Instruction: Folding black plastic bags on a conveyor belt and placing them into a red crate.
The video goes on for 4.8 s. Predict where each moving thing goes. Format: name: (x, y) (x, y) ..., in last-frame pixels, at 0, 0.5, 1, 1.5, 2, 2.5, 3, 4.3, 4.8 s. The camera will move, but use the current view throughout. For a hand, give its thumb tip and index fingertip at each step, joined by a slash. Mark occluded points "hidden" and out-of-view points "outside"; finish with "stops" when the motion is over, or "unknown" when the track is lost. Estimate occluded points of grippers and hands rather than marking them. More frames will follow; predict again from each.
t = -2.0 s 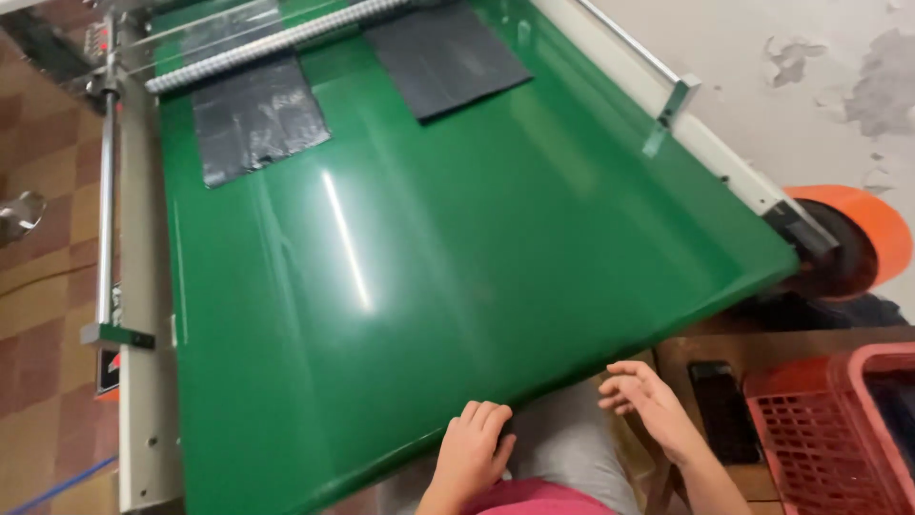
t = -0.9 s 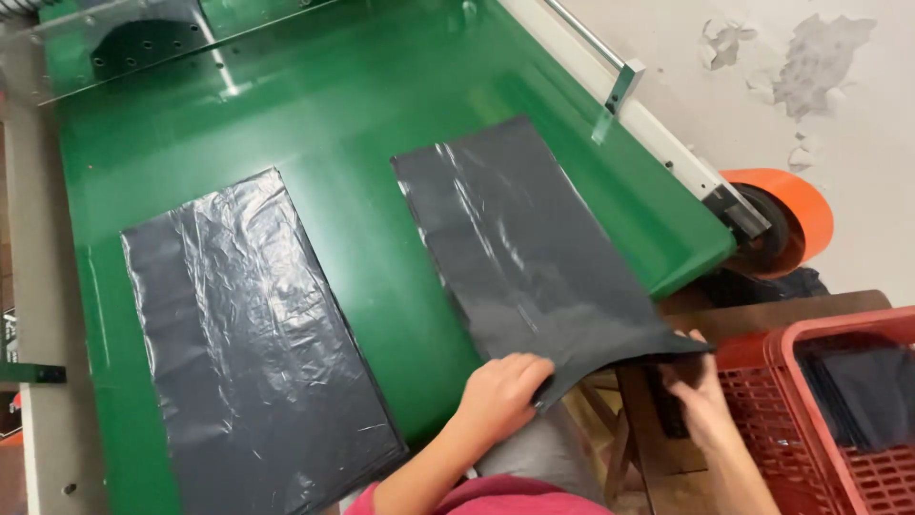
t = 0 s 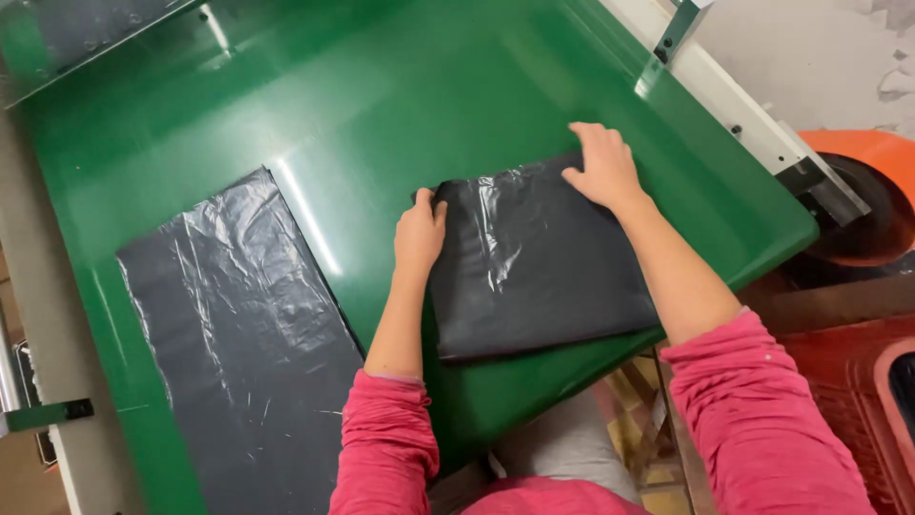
black plastic bag: (540, 260) (536, 295) (551, 324) (566, 320) (572, 319) (546, 341) stops
black plastic bag: (243, 351) (243, 351) (243, 351) (243, 351) (243, 351) (243, 351) (274, 399) (333, 426) (350, 433)
left hand: (443, 203)/(429, 198) (424, 265)/(475, 258) (496, 385)/(485, 351) (509, 305)/(510, 297) (530, 305)/(509, 312) outside outside (161, 494)/(230, 446) outside
right hand: (572, 168)/(577, 132) (585, 248)/(579, 238) (584, 371)/(575, 337) (585, 361)/(569, 343) (541, 334)/(548, 316) outside/(390, 451) outside (379, 450)/(361, 450) outside

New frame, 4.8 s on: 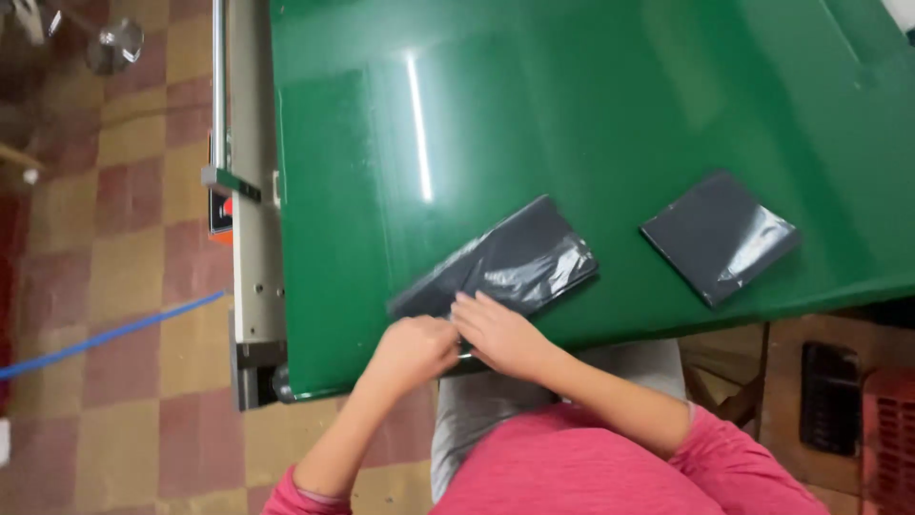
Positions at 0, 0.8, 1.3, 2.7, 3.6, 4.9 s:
black plastic bag: (719, 237) (719, 237) (759, 213) outside hidden hidden
black plastic bag: (500, 269) (564, 264) (755, 209) outside outside outside
black plastic bag: hidden hidden hidden hidden outside (794, 201)
left hand: (440, 335)/(433, 333) (540, 249)/(534, 240) (742, 172)/(725, 159) (795, 372)/(827, 347) (710, 378)/(710, 350) (742, 355)/(779, 342)
right hand: (480, 352)/(457, 313) (582, 290)/(579, 273) (783, 230)/(862, 208) outside (911, 339)/outside (899, 351)/outside

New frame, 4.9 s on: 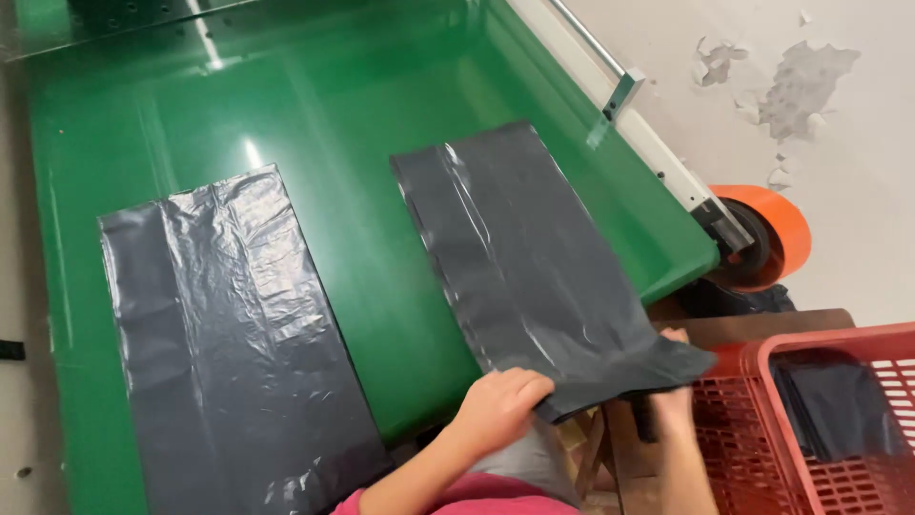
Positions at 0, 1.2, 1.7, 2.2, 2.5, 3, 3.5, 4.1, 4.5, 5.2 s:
black plastic bag: (529, 265) (506, 256) (517, 290) (533, 294) (530, 311) (525, 313) (524, 326) (511, 331) stops
black plastic bag: (236, 351) (236, 351) (236, 351) (236, 351) (236, 351) (236, 351) (236, 351) (223, 382) (261, 431) (303, 374)
left hand: (528, 407)/(548, 388) (483, 230)/(499, 231) (416, 299)/(420, 286) (475, 360)/(471, 340) (502, 372)/(487, 368) (488, 294)/(470, 307) (434, 428)/(412, 390) outside outside (174, 361)/(173, 343)
right hand: (641, 355)/(653, 341) (533, 188)/(528, 175) (592, 304)/(581, 295) (550, 341)/(539, 309) (513, 384)/(505, 367) (549, 329)/(561, 313) (461, 373)/(461, 319) outside outside (296, 303)/(284, 272)

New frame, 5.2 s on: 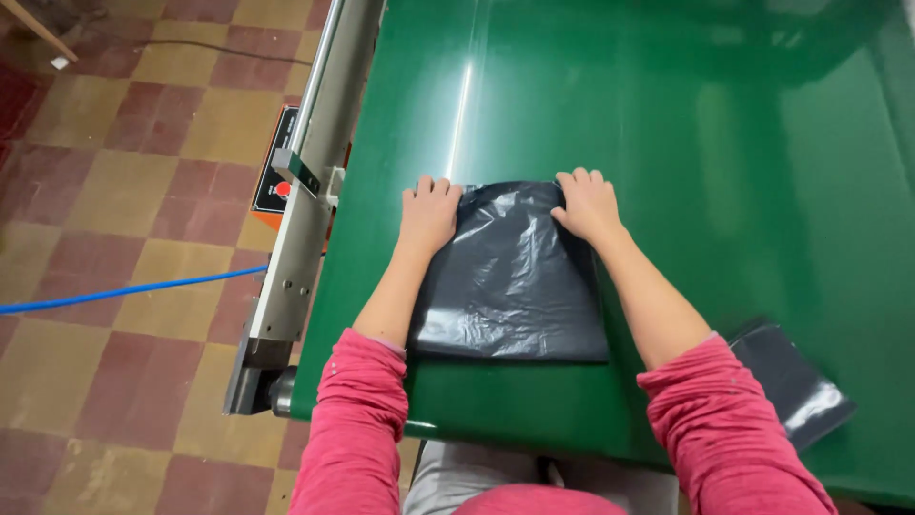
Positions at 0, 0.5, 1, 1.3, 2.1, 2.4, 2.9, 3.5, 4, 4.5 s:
black plastic bag: (789, 383) (789, 383) (789, 383) (789, 383) (789, 383) (789, 383) (868, 323) (850, 360) outside hidden
black plastic bag: (509, 272) (510, 235) (493, 285) (500, 314) (603, 322) (616, 315) (883, 331) (884, 372) outside outside
left hand: (449, 214)/(455, 198) (437, 193)/(480, 210) (384, 220)/(451, 234) (426, 336)/(392, 287) (565, 275)/(574, 304) (608, 292)/(592, 277) (874, 284)/(848, 265) (892, 346)/(913, 327) (864, 453)/(901, 427) (773, 457)/(803, 422)
right hand: (555, 211)/(560, 176) (554, 180)/(566, 157) (582, 281)/(574, 275) (582, 357)/(565, 336) (613, 380)/(598, 359) (640, 342)/(625, 328) outside outside outside outside

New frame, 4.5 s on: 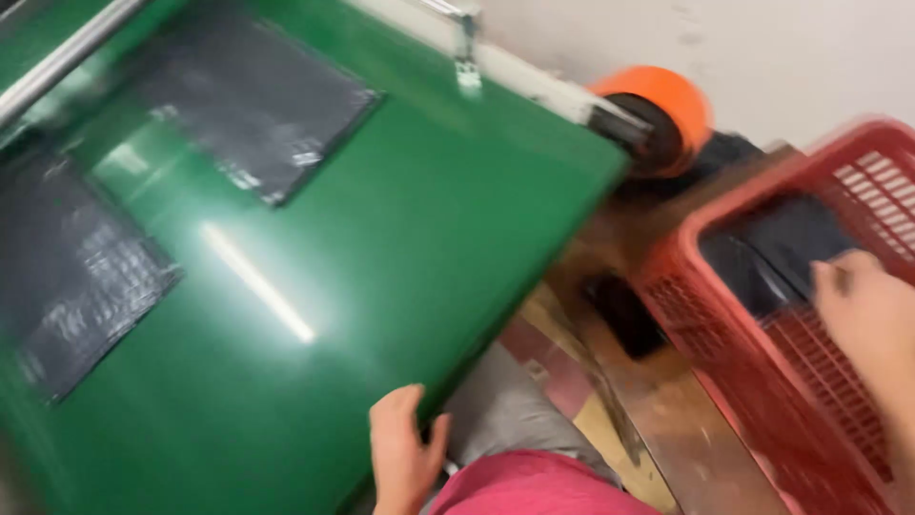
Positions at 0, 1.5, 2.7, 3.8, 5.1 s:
black plastic bag: (257, 100) (410, 263) (412, 294) (460, 281) (467, 281)
black plastic bag: (64, 272) (64, 272) (64, 272) (64, 272) outside
left hand: (441, 416)/(416, 386) (307, 265)/(299, 270) (370, 379)/(330, 358) (400, 302)/(385, 309) outside
right hand: (804, 278)/(819, 287) (435, 188)/(440, 159) (467, 304)/(449, 294) (406, 337)/(391, 315) (248, 421)/(241, 408)

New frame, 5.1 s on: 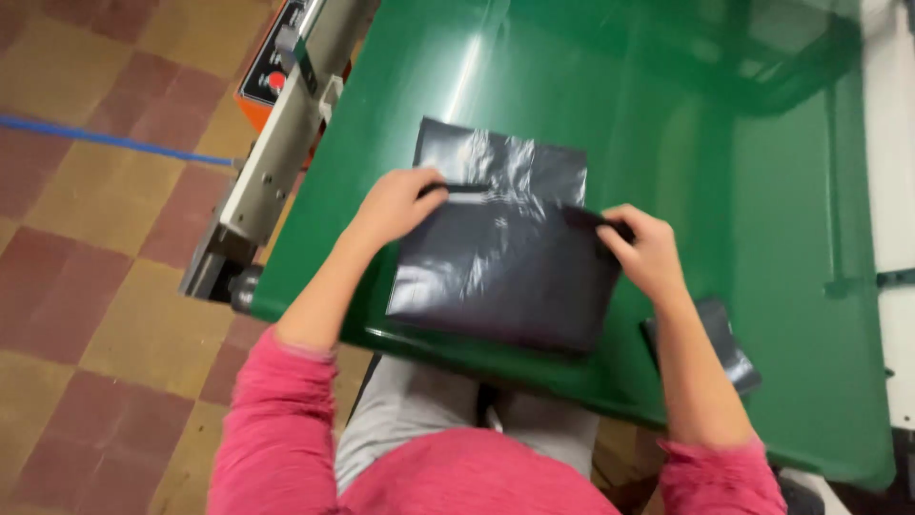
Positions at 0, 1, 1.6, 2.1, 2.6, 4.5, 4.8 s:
black plastic bag: (712, 351) (712, 351) (712, 351) (712, 351) (712, 351) outside hidden
black plastic bag: (503, 250) (484, 230) (499, 262) (542, 283) (675, 336) outside outside
left hand: (444, 201)/(441, 193) (376, 158)/(427, 177) (431, 313)/(427, 305) (512, 247)/(506, 257) (660, 326)/(651, 312) (595, 379)/(602, 359) (684, 431)/(697, 409)
right hand: (601, 235)/(606, 223) (556, 246)/(554, 237) (487, 332)/(487, 290) (555, 320)/(544, 315) (693, 372)/(746, 366) outside outside

